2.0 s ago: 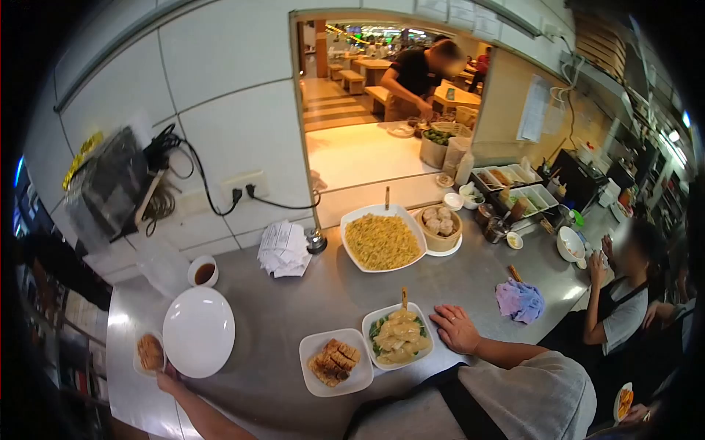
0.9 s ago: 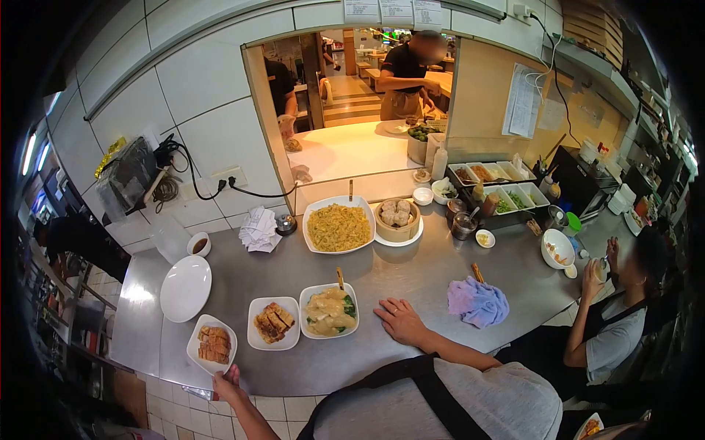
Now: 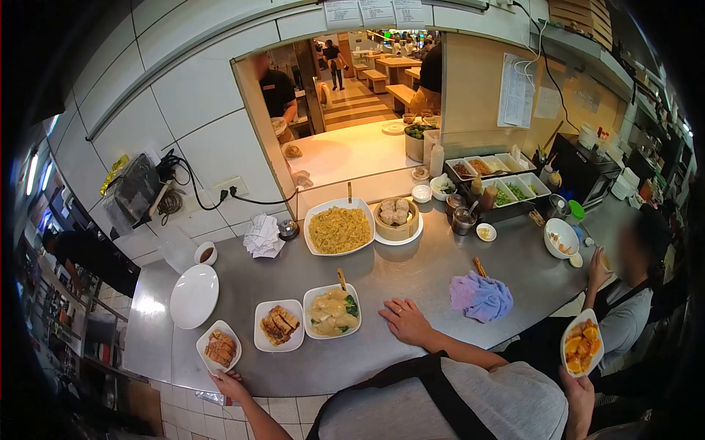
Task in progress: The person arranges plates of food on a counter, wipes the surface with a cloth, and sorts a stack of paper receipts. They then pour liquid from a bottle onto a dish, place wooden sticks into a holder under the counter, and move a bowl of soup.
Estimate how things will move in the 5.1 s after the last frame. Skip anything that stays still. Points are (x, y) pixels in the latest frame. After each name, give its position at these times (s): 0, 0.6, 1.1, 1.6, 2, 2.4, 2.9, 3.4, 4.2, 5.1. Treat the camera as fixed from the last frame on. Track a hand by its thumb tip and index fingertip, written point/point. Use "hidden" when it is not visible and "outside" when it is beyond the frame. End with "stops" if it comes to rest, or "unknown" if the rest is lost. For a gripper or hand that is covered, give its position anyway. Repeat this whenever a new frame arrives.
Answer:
white square dish of orange food: (582, 343) (582, 343) (582, 343) (582, 343) (582, 343) (582, 343) (438, 282) (424, 255) (394, 220) (375, 213)
left hand: (216, 370)/(209, 369) (216, 370)/(207, 370) (217, 370)/(207, 370) (217, 370)/(208, 369) (217, 369)/(209, 370) (220, 368)/(208, 370) (228, 380)/(216, 383) (248, 388)/(235, 388) (268, 386)/(252, 388) (271, 372)/(256, 368)
right hand: (390, 324)/(383, 311) (389, 324)/(383, 312) (389, 323)/(382, 311) (390, 323)/(382, 312) (388, 327)/(382, 312) (424, 323)/(420, 308) (467, 270)/(467, 274) (448, 254)/(443, 254) (412, 223)/(407, 225) (392, 277)/(389, 274)

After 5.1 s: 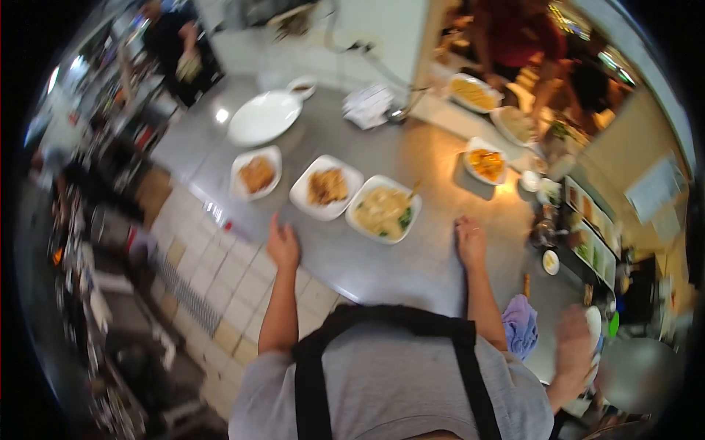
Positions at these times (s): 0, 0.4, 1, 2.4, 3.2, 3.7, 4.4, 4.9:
purple-blue cleaning cloth: (520, 324) (520, 324) (520, 324) (520, 324) (488, 280) (491, 239) (466, 278) (536, 317)
left hand: (288, 228)/(277, 215) (288, 228)/(290, 227) (287, 207)/(285, 210) (287, 206)/(292, 210) stops
right hand: (461, 227)/(460, 222) (467, 228)/(468, 217) (471, 229)/(480, 219) (469, 243)/(476, 233) (457, 270)/(468, 251) (470, 231)/(486, 217) (450, 287)/(460, 266) (532, 322)/(545, 316)

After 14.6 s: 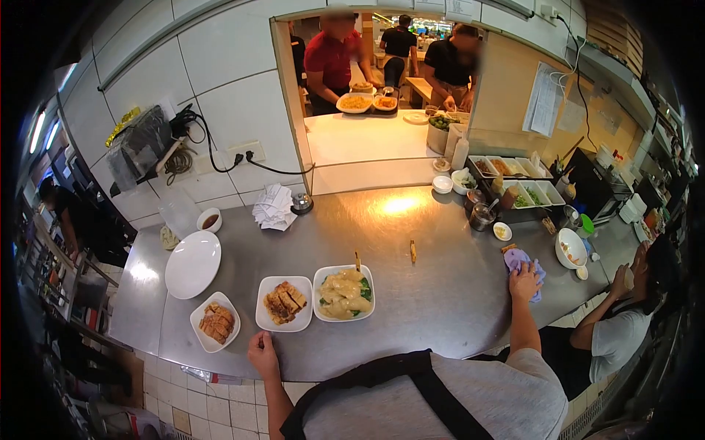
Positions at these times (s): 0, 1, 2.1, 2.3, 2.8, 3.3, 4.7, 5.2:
left hand: (265, 333)/(265, 334) (265, 334)/(265, 334) (265, 334)/(265, 334) (265, 334)/(265, 334) (265, 333)/(264, 333) (266, 335)/(265, 334) (249, 339)/(257, 344) (227, 339)/(222, 338)

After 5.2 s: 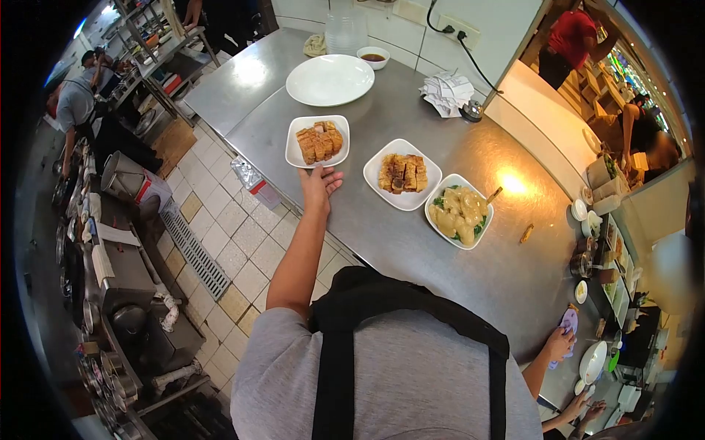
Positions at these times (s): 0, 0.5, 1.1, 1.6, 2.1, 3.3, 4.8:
white square dish of sliced crispy pork: (317, 142) (319, 142) (314, 142) (314, 142) (318, 140) (423, 195) (453, 207)
white square dish of browned glazed slices: (402, 174) (402, 174) (402, 173) (390, 109) stops
white bowl of creamy food with greens: (459, 211) (459, 211) (459, 211) (459, 211) (459, 211) (471, 230) (499, 250)
purple-blue cleaning cloth: (567, 328) (567, 327) (569, 324) (569, 326) (567, 328) (577, 343) (566, 332)
left hand: (319, 164)/(313, 160) (318, 165)/(314, 160) (375, 181)/(377, 175) (348, 156)/(342, 136) (299, 164)/(293, 152) (397, 204)/(396, 181) (337, 177)/(327, 160)
right hand: (564, 329)/(573, 330) (564, 329)/(573, 330) (564, 327)/(568, 328) (564, 331)/(572, 330) (568, 326)/(579, 330) (495, 264)/(492, 252) (565, 326)/(574, 329)

